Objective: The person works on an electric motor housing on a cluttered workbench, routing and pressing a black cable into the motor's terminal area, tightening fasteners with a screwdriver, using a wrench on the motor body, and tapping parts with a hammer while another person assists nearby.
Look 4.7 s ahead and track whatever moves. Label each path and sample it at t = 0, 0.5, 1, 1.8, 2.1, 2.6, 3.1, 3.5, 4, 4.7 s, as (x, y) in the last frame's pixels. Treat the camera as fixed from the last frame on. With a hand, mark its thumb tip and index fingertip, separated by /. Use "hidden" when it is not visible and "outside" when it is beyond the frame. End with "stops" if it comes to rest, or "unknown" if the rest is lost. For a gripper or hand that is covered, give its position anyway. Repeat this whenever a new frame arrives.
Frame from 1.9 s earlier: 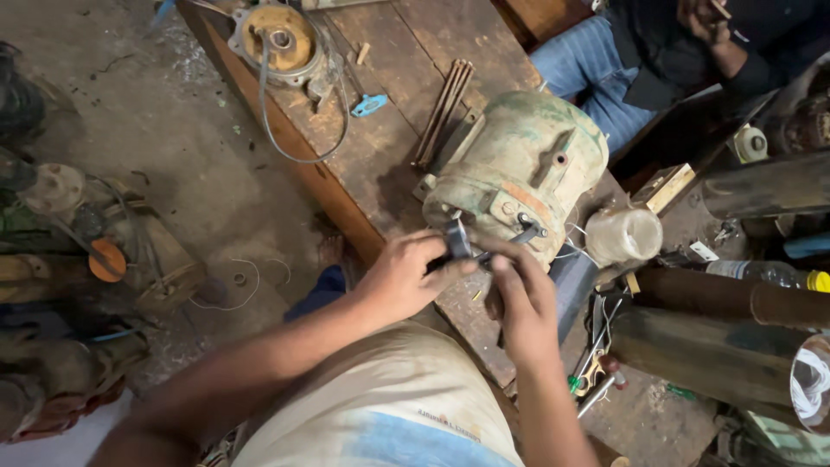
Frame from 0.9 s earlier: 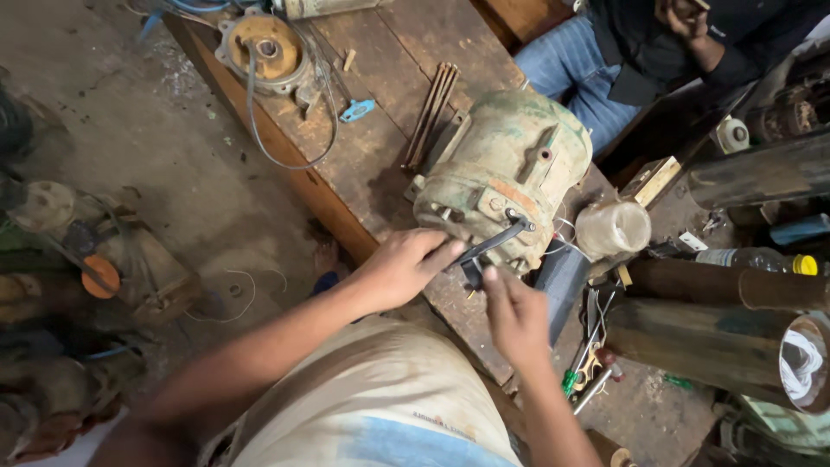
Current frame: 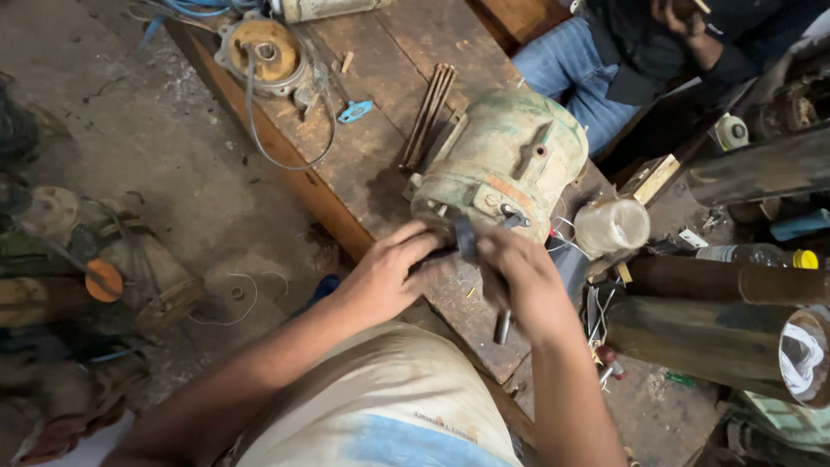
black electrical tape roll: (464, 239) (462, 252) (472, 270) (450, 260) (464, 257) (449, 242) (464, 267) (447, 227) (456, 256) (456, 288)
black motor cable: (438, 256) (495, 230) (458, 244) (449, 246) (437, 269) (442, 252) (433, 262) (465, 248) (429, 265) (451, 260)
left hand: (451, 268)/(444, 244) (453, 234)/(443, 241) (453, 253)/(451, 239) (464, 272)/(449, 232) (447, 231)/(459, 268) (450, 265)/(453, 218) (445, 238)/(449, 256) (442, 268)/(448, 227) (439, 241)/(444, 260) (442, 262)/(443, 272)
right hand: (487, 251)/(467, 244) (487, 264)/(480, 238) (483, 271)/(474, 228) (472, 256)/(463, 235) (472, 271)/(468, 242) (460, 256)/(468, 237) (464, 280)/(463, 240) (447, 262)/(478, 245) (453, 283)/(462, 244) (464, 288)/(455, 249)

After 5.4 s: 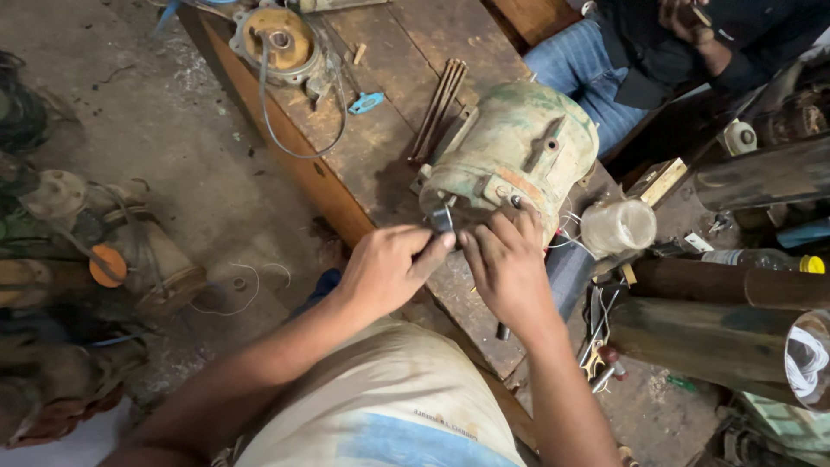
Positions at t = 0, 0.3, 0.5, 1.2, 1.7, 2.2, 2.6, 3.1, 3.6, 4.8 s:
black electrical tape roll: (442, 222) (432, 234) (454, 268) (533, 320) (580, 351) (568, 351) stops
black motor cable: (458, 244) (457, 246) (479, 240) (487, 250) (432, 267) (374, 184) (338, 184) (365, 255) (348, 240) (301, 222)
left hand: (451, 248)/(433, 252) (444, 238)/(433, 226) (444, 254)/(442, 240) (455, 259)/(450, 257) (402, 295)/(403, 291) (322, 276)/(334, 286) (299, 80)/(317, 101) (392, 342)/(399, 350) (348, 277)/(359, 300) (281, 176)/(308, 191)
right hand: (463, 239)/(469, 231) (482, 259)/(488, 237) (465, 274)/(469, 260) (455, 329)/(448, 332) (571, 338)/(590, 325) (410, 347)/(414, 316) (390, 365)/(385, 357) (380, 431)/(391, 424) outside/(385, 460) outside

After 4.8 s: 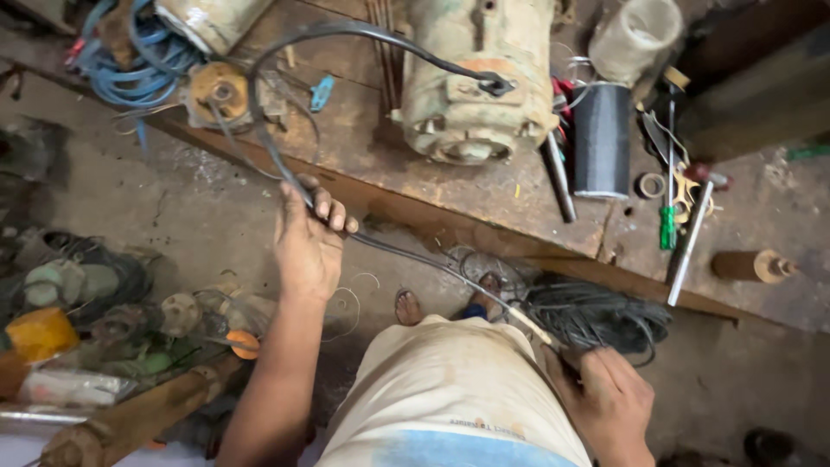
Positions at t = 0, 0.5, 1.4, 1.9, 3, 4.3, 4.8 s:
black motor cable: (318, 214) (306, 228) (335, 195) (429, 243) (360, 256) (587, 261) (515, 259)
left hand: (281, 188)/(310, 186) (261, 156)/(278, 159) (230, 76)/(267, 97) (283, 158)/(278, 182) (320, 151)/(347, 172) unknown
right hand: (545, 358)/(568, 364) (552, 402)/(582, 415) (645, 412)/(641, 422) (826, 362)/(768, 372) (788, 362)/(766, 372) (646, 333)/(652, 309) outside

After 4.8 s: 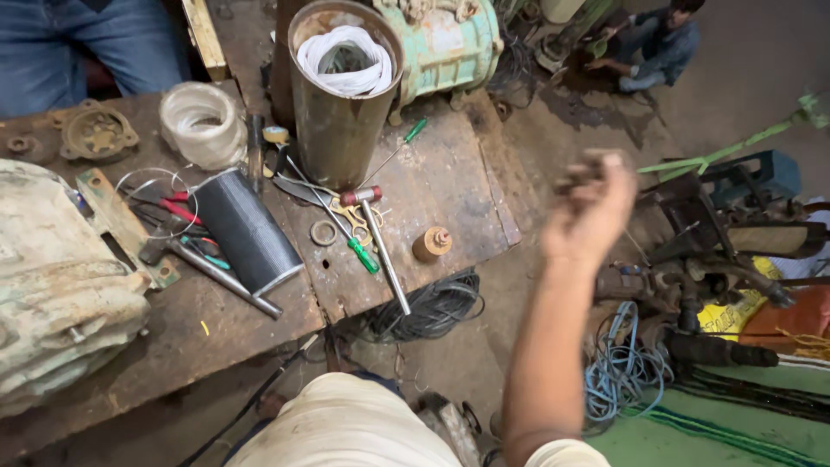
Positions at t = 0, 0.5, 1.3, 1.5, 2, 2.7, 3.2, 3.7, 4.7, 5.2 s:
black motor cable: (218, 415) outside (17, 452) (17, 452) (17, 452) (17, 452) (17, 452) (17, 452) outside (34, 391)
pale green motor housing: (58, 279) (58, 279) (58, 279) (58, 279) (58, 279) (58, 279) (58, 279) outside outside outside
curved dark grey sheet: (246, 233) (246, 233) (246, 233) (246, 233) (246, 233) (246, 233) (260, 202) (277, 203) (294, 201) (294, 201)
right hand: (587, 165)/(580, 166) (254, 226)/(190, 268) (203, 286)/(187, 289) (170, 310)/(181, 284) (21, 282)/(40, 240) (75, 210)/(72, 191) (230, 262)/(167, 229) (241, 283)/(215, 245) (249, 304)/(253, 298) (246, 308)/(253, 298)

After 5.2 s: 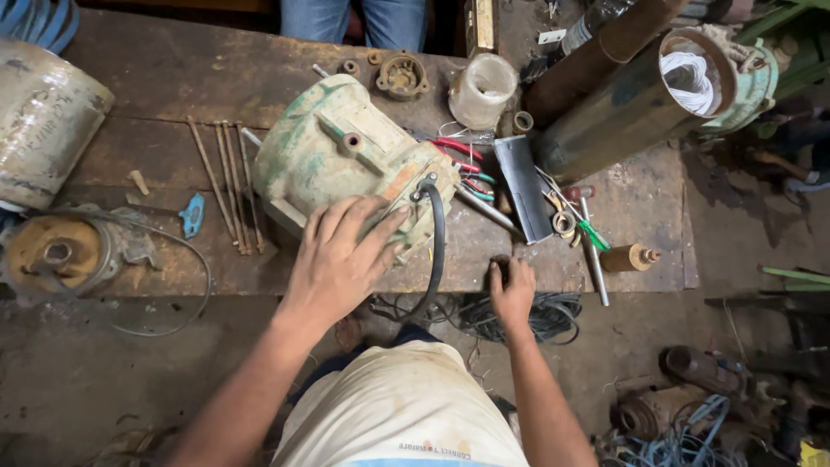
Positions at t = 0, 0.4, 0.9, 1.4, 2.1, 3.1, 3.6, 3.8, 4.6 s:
steel-handled hammer: (485, 208) (485, 208) (485, 208) (462, 211) (519, 243) (446, 211) (498, 230) (504, 233) (494, 269)
left hand: (393, 251)/(397, 217) (402, 236)/(409, 209) (383, 285)/(377, 265) (352, 316)/(346, 301) (370, 260)/(367, 240) (387, 255)/(369, 232) (388, 255)/(370, 232) (388, 255)/(369, 235) (460, 278)/(438, 259)
right hand: (490, 256)/(496, 250) (496, 260)/(500, 256) (478, 216)/(484, 190) (457, 218)/(474, 194) (522, 283)/(521, 262) (478, 267)/(469, 221) (515, 284)/(520, 241) (512, 285)/(518, 255) (585, 227)/(593, 219)

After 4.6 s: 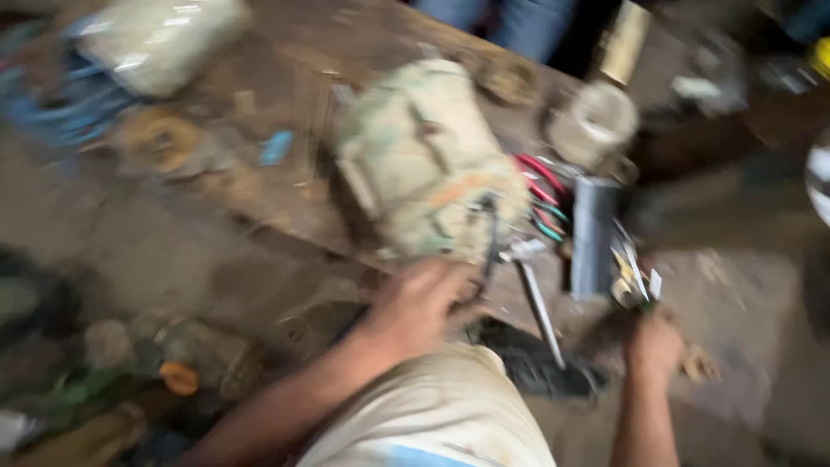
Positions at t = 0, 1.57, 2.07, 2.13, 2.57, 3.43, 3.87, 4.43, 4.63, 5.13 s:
large red-handled screwdriver: outside outside outside outside outside (674, 200) (622, 193) (505, 187) (511, 186) (525, 183)
green-handled screwdriver: (645, 301) hidden (573, 261) stops
right hand: (646, 307)/(660, 303) (589, 244)/(587, 240) (606, 302)/(596, 284) (609, 303)/(600, 284) unknown

